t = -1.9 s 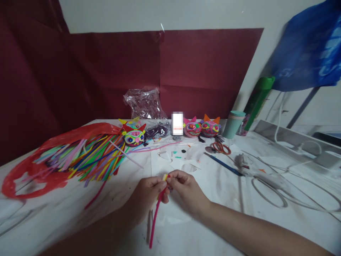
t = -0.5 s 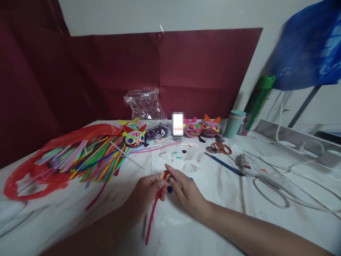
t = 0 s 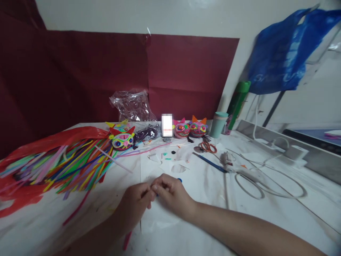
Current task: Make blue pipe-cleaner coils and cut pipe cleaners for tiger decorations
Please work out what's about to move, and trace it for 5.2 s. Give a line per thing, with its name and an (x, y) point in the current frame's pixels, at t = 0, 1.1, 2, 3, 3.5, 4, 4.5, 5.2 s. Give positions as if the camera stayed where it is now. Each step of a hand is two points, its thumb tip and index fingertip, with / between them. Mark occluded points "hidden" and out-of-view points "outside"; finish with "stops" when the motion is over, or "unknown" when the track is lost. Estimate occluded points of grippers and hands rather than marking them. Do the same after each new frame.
bunch of pink, red, yellow and beige pipe cleaners: (128, 238) (156, 163) (145, 173) (160, 186) (153, 179) (162, 183) stops
left hand: (154, 192)/(152, 203) (129, 161)/(128, 156) (150, 181)/(151, 189) (157, 201)/(154, 209) (155, 189)/(155, 200) (159, 198)/(155, 209) (159, 195)/(156, 206) (158, 195)/(156, 206)
right hand: (154, 185)/(153, 191) (166, 167)/(167, 175) (151, 185)/(153, 196) (168, 162)/(165, 168) (161, 166)/(158, 170) (160, 165)/(158, 171) (172, 155)/(166, 154) (159, 172)/(157, 176)

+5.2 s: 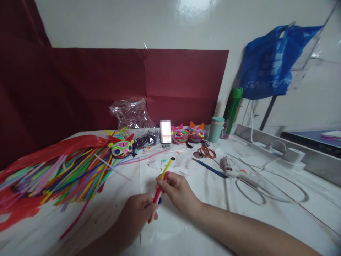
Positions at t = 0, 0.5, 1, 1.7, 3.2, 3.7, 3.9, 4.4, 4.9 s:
bunch of pink, red, yellow and beige pipe cleaners: (159, 190) (159, 191) (161, 192) (158, 189) (164, 178) (160, 182) (160, 182) (166, 178) (159, 186)
left hand: (157, 203)/(155, 216) (159, 207)/(156, 214) (158, 208)/(154, 216) (159, 205)/(158, 213) (152, 194)/(154, 195) (156, 197)/(159, 207) (157, 200)/(156, 210) (153, 195)/(155, 197) (153, 192)/(159, 199)
right hand: (157, 179)/(156, 183) (161, 171)/(160, 172) (167, 166)/(166, 177) (153, 190)/(158, 201) (160, 186)/(162, 194) (151, 192)/(155, 201) (151, 193)/(155, 201) (162, 185)/(163, 190) (153, 188)/(158, 200)

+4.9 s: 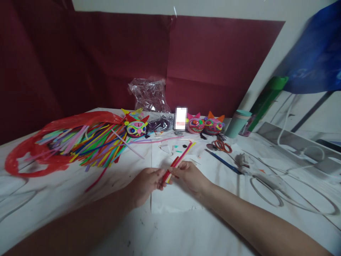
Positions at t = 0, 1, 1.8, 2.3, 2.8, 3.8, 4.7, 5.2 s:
bunch of pink, red, yellow and beige pipe cleaners: (173, 166) (174, 166) (162, 157) (157, 154) (161, 154) (158, 154) (162, 158) (169, 165)
red-handled scissors: (221, 146) (221, 146) (221, 146) (221, 146) (221, 146) (225, 142) (193, 185) (190, 188)
hot glue gun: (255, 169) (255, 169) (251, 161) (248, 165) (260, 162) hidden (267, 172) (267, 172)
left hand: (167, 170)/(171, 177) (169, 178)/(168, 185) (163, 164)/(158, 169) (162, 162)/(160, 166) (166, 163)/(162, 165) (161, 162)/(160, 167) (163, 167)/(164, 171) (167, 175)/(166, 181)
right hand: (168, 166)/(171, 178) (166, 171)/(166, 181) (252, 161)/(248, 159) (254, 173)/(256, 174) (265, 168)/(270, 170) (225, 142)/(227, 139) (184, 190)/(183, 187) (182, 191)/(182, 190)

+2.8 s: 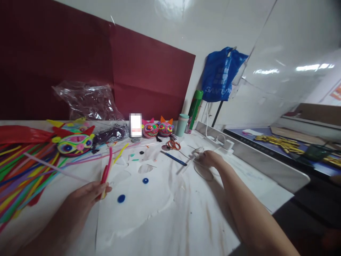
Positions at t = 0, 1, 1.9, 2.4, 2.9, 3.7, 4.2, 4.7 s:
bunch of pink, red, yellow and beige pipe cleaners: (106, 174) (103, 175) (105, 179) (116, 184) (117, 184) (113, 189) (112, 186) (109, 183)
red-handled scissors: (172, 144) (174, 143) (139, 200) (135, 204) (133, 209) (135, 208) (137, 205) (145, 196)
hot glue gun: (198, 154) hidden (195, 163) stops
left hand: (112, 183)/(110, 186) (106, 183)/(107, 189) (107, 190)/(109, 194) (114, 198)/(112, 206) (115, 197)/(115, 205) (113, 195)/(117, 204) (114, 197)/(114, 205) (112, 193)/(113, 200)
right hand: (201, 158)/(204, 158) (175, 144)/(176, 141) (135, 207)/(135, 203) (132, 210)/(133, 208) (129, 213)/(136, 215) (133, 211)/(140, 212) (135, 209)/(139, 210) (144, 198)/(143, 195)

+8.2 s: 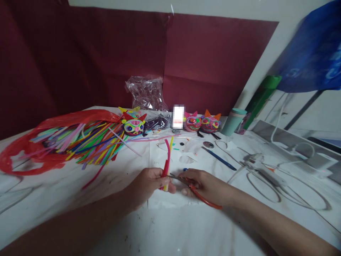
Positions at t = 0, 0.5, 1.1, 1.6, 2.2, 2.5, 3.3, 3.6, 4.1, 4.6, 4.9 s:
bunch of pink, red, yellow and beige pipe cleaners: (166, 168) (168, 170) (169, 171) (168, 172) (160, 171) (154, 165) (159, 164) (165, 175) (168, 180) (162, 177) (158, 175)
red-handled scissors: (192, 187) (191, 190) (192, 191) (191, 192) (193, 183) (199, 181) (219, 169) (221, 166) stops
pink pipe cleaner piece: hidden hidden hidden hidden (176, 152) (180, 161) (180, 161) (180, 161) (180, 161) (179, 157) (178, 158)
left hand: (171, 179)/(172, 182) (171, 182)/(173, 187) (170, 185)/(172, 189) (170, 184)/(171, 188) (165, 172)/(166, 176) (159, 161)/(158, 163) (164, 165)/(163, 164) (170, 176)/(170, 167) (169, 180)/(173, 176) (171, 188)/(171, 195) (177, 210)/(174, 218)
right hand: (182, 192)/(180, 185) (179, 197)/(187, 196) (180, 197)/(188, 197) (180, 193)/(189, 198) (183, 186)/(185, 185) (190, 181)/(188, 179) (220, 169)/(215, 160) (194, 165)/(190, 166) (179, 185)/(179, 193) (185, 169)/(182, 173) (185, 162)/(183, 164)

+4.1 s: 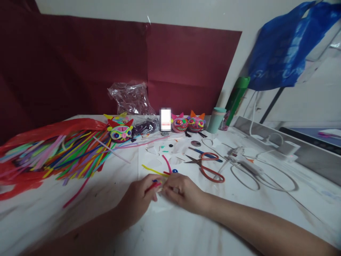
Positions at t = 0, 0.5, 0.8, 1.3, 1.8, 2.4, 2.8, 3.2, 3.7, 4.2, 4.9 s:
bunch of pink, red, yellow and beige pipe cleaners: (154, 186) (147, 183) (143, 182) stops
pink pipe cleaner piece: (168, 164) (167, 161) (167, 161) (154, 171) (155, 171) (155, 177) (155, 177) (155, 177) (156, 171) stops
left hand: (156, 185)/(161, 180) (158, 192)/(159, 200) (165, 214)/(163, 224) (163, 214)/(161, 221) (151, 176)/(150, 177) (154, 183)/(151, 180) (154, 182)/(152, 183) (154, 181)/(152, 183) (152, 175)/(148, 176) (145, 178)/(143, 182) (138, 188)/(151, 179)
right hand: (166, 189)/(167, 197) (172, 171)/(169, 176) (173, 165)/(172, 166) (167, 161)/(163, 162) (156, 172)/(158, 177) (151, 177)/(153, 177) (154, 178)/(154, 178) (156, 179)/(156, 182) (156, 177)/(156, 180) (167, 164)/(166, 166) (166, 168)/(164, 171)

